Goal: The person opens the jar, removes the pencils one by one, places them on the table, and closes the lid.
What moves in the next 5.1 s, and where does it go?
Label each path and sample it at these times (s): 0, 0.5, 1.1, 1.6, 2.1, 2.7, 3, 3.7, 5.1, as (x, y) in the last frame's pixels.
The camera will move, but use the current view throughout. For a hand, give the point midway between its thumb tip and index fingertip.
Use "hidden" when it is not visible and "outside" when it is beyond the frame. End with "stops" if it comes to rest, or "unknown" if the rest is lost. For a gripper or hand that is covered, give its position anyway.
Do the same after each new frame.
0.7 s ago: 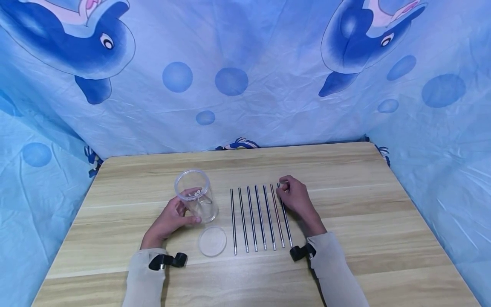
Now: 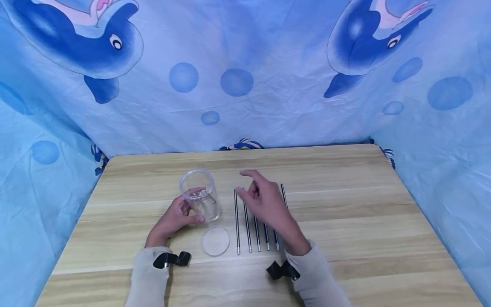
red pencil: hidden hidden hidden hidden hidden hidden (203, 191) (208, 189) (234, 178)
right hand: (234, 182) (196, 192) (192, 196) (194, 195) (193, 197) (193, 196) (195, 190) (209, 182) (252, 169)

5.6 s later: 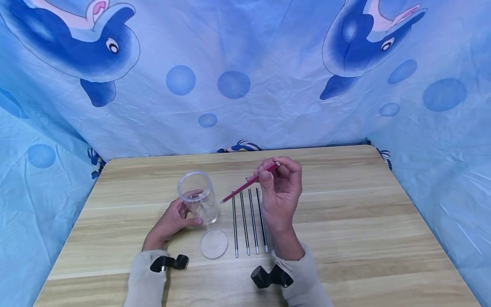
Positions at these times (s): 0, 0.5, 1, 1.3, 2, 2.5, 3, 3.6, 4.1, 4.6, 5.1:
red pencil: (249, 182) (249, 186) (267, 192) (281, 197) (298, 204) (297, 211) (296, 214) stops
right hand: (263, 166) (257, 161) (260, 164) (272, 166) (288, 173) (287, 181) (282, 187) (282, 188) (284, 185) (270, 178) (196, 198)

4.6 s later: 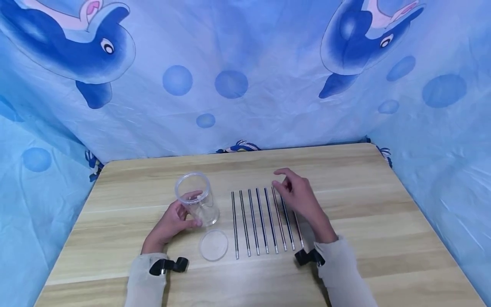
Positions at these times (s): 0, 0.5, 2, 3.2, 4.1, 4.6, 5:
red pencil: hidden hidden (194, 199) (200, 192) (220, 177) (240, 174) (254, 174)
right hand: (269, 178) (195, 199) (186, 200) (202, 190) (236, 162) (265, 157) (282, 158)

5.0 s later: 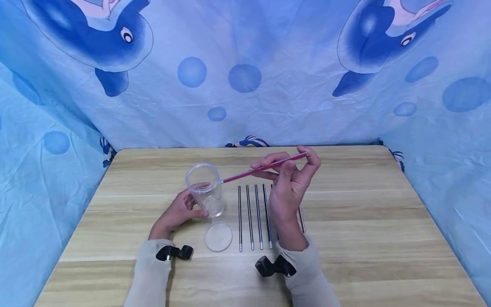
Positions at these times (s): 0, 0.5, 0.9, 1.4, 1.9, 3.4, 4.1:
red pencil: (264, 168) (289, 175) (305, 189) (311, 191) (315, 198) (311, 212) (311, 212)
right hand: (293, 154) (321, 157) (317, 166) (309, 159) (304, 166) (299, 186) (300, 185)

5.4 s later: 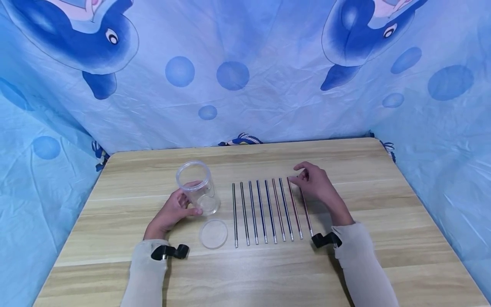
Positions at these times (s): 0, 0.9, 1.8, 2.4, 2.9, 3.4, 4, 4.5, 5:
round translucent jar lid: (214, 234) (213, 234) (213, 234) (201, 233) (196, 198) (194, 176) stops
right hand: (288, 175) (202, 235) (206, 242) (191, 242) (187, 207) (188, 177) (186, 173) (185, 177) (184, 178)

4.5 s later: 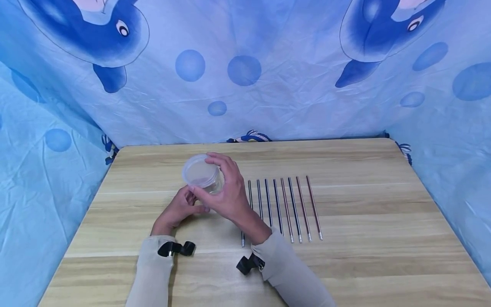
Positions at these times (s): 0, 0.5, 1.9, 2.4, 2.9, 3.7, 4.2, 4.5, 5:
right hand: (194, 174) (193, 175) (195, 175) (197, 173) (197, 174) (200, 174) (206, 171) stops

